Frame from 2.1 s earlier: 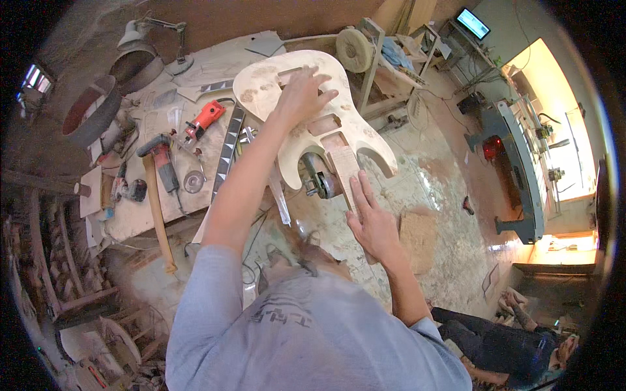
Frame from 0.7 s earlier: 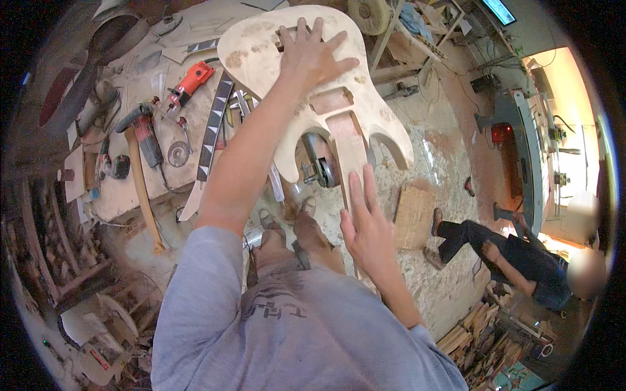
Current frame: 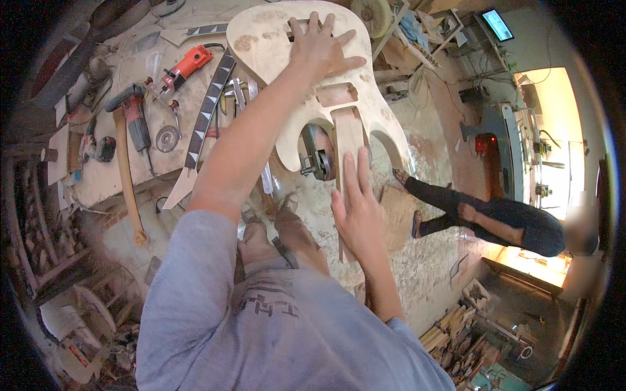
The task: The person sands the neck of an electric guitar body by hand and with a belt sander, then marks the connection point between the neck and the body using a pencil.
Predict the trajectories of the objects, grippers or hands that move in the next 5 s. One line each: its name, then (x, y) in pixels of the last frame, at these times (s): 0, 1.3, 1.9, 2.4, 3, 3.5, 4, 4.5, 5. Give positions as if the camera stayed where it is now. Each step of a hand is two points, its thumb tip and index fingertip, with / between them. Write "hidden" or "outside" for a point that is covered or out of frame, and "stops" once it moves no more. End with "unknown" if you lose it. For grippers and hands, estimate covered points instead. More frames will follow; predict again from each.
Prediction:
long wooden sanding block with maroon sandpaper: (353, 181) (362, 182) (364, 185) (361, 185) (358, 180) (353, 172) (360, 190) (362, 198) (386, 257)
right hand: (340, 198)/(352, 160) (352, 190)/(357, 150) (355, 195)/(360, 157) (352, 197)/(356, 158) (349, 209)/(354, 167) (344, 190)/(354, 147) (351, 201)/(358, 162) (356, 219)/(359, 178) (374, 270)/(402, 239)

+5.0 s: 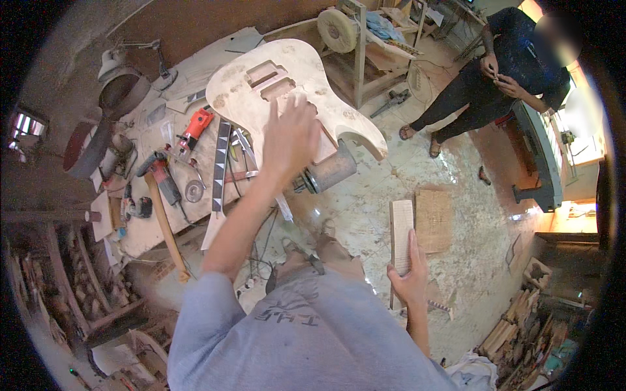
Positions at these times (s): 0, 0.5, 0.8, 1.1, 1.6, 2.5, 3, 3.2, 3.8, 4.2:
unfinished wooden electric guitar body: (282, 96) (282, 96) (282, 96) (282, 96) (276, 83) (266, 58) (280, 56) (287, 56) (296, 54) (292, 49)
long wooden sanding block with maroon sandpaper: (402, 252) (379, 230) (350, 208) (349, 203) (378, 176) (357, 195) (364, 191) (354, 177) (370, 194) (356, 176)
left hand: (319, 128)/(311, 104) (335, 195)/(329, 182) (255, 152)/(242, 151) (274, 144)/(281, 149) (243, 114)/(259, 116) (286, 65)/(256, 62) (328, 69)/(316, 68) (326, 64)/(310, 66) (332, 64)/(319, 66) (330, 65)/(319, 68)
right hand: (393, 268)/(413, 231) (371, 241)/(384, 204) (340, 213)/(338, 175) (344, 216)/(338, 174) (373, 174)/(395, 137) (345, 192)/(363, 149) (340, 176)/(347, 130) (328, 158)/(333, 114) (338, 174)/(343, 127) (328, 163)/(332, 114)

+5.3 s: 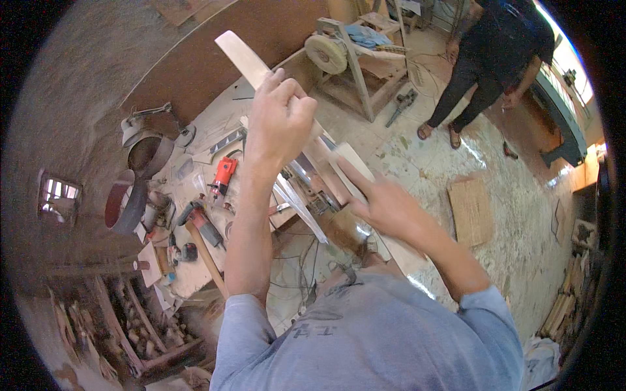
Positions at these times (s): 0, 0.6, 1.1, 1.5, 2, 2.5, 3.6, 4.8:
unfinished wooden electric guitar body: (272, 98) (256, 116) (254, 156) (297, 152) stops
long wooden sanding block with maroon sandpaper: (377, 207) (465, 245) (431, 244) (433, 249) (321, 276) (233, 230) hidden (245, 219)
guitar neck with dark fretboard and triangular inlays: (248, 205) (248, 205) (248, 205) (248, 205) (248, 205) (248, 205) (240, 189) (253, 316)
left hand: (304, 99)/(296, 101) (263, 128)/(240, 104) (252, 218)/(230, 185) (289, 219)/(271, 180) (311, 254)/(313, 243) (249, 240)/(245, 246) (253, 206)/(249, 209) (281, 339)/(281, 341)
right hand: (345, 194)/(336, 150) (458, 230)/(482, 202) (423, 239)/(436, 206) (424, 245)/(433, 212) (338, 294)/(324, 256) (313, 282)/(306, 248) (400, 294)/(408, 281) (416, 206)/(416, 182)

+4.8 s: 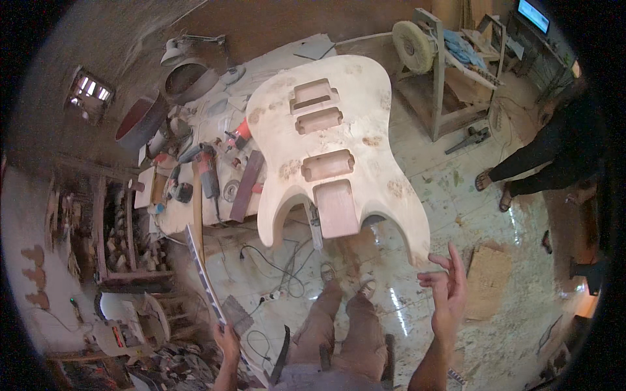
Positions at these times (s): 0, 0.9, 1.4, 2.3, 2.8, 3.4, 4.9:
guitar neck with dark fretboard and triangular inlays: (208, 288) (213, 253) (193, 236) (186, 213) (203, 213) (187, 231) (185, 210)
left hand: (228, 322)/(227, 324) (233, 305)/(230, 304) (230, 288)/(227, 289) (217, 269)/(213, 265) (215, 268)/(213, 266) (221, 281)/(218, 281) (221, 268)/(219, 266)
right hand: (435, 277)/(451, 245) (423, 313)/(428, 304) (337, 237)/(362, 196) (366, 275)/(372, 279) (395, 314)/(393, 314) (340, 236)/(355, 202) (344, 227)/(362, 229)

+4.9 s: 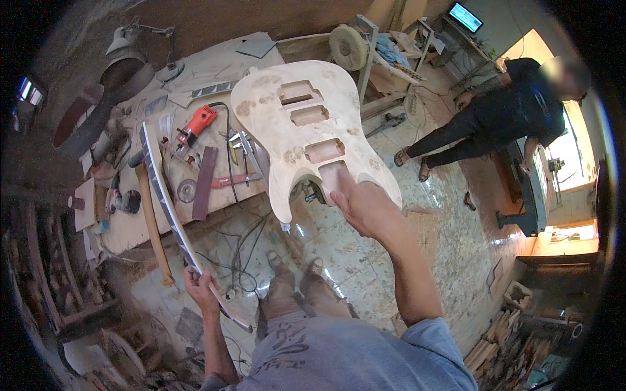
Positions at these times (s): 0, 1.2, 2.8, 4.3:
guitar neck with dark fretboard and triangular inlays: (168, 213) (167, 158) (350, 232) (334, 228)
left hand: (205, 271)/(201, 270) (255, 250)/(220, 225) (323, 170)/(325, 155) (303, 167)/(301, 157)
right hand: (339, 196)/(349, 196) (383, 261)/(376, 253) (350, 277)/(374, 236) (354, 279)/(361, 227)

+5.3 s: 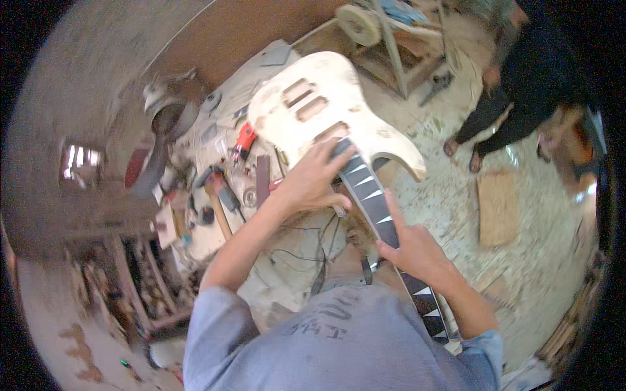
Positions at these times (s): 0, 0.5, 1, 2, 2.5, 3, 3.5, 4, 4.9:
unfinished wooden electric guitar body: (319, 115) (319, 115) (304, 116) (293, 66) (290, 61) (301, 59) (302, 60) (286, 66) (287, 63)
guitar neck with dark fretboard and triangular inlays: (383, 225) (400, 224) (435, 196) hidden outside outside outside hidden hidden
left hand: (343, 174)/(354, 146) (362, 160)/(367, 136) (352, 152)/(358, 109) (254, 37)/outside (260, 22)/outside (261, 13)/(279, 0) (273, 21)/outside (256, 28)/(266, 1) (258, 22)/outside
right hand: (384, 247)/(395, 190) (400, 244)/(405, 187) (456, 248)/(447, 181) outside outside (302, 209)/(303, 206) (292, 171)/(294, 166) (276, 174)/(270, 163) outside

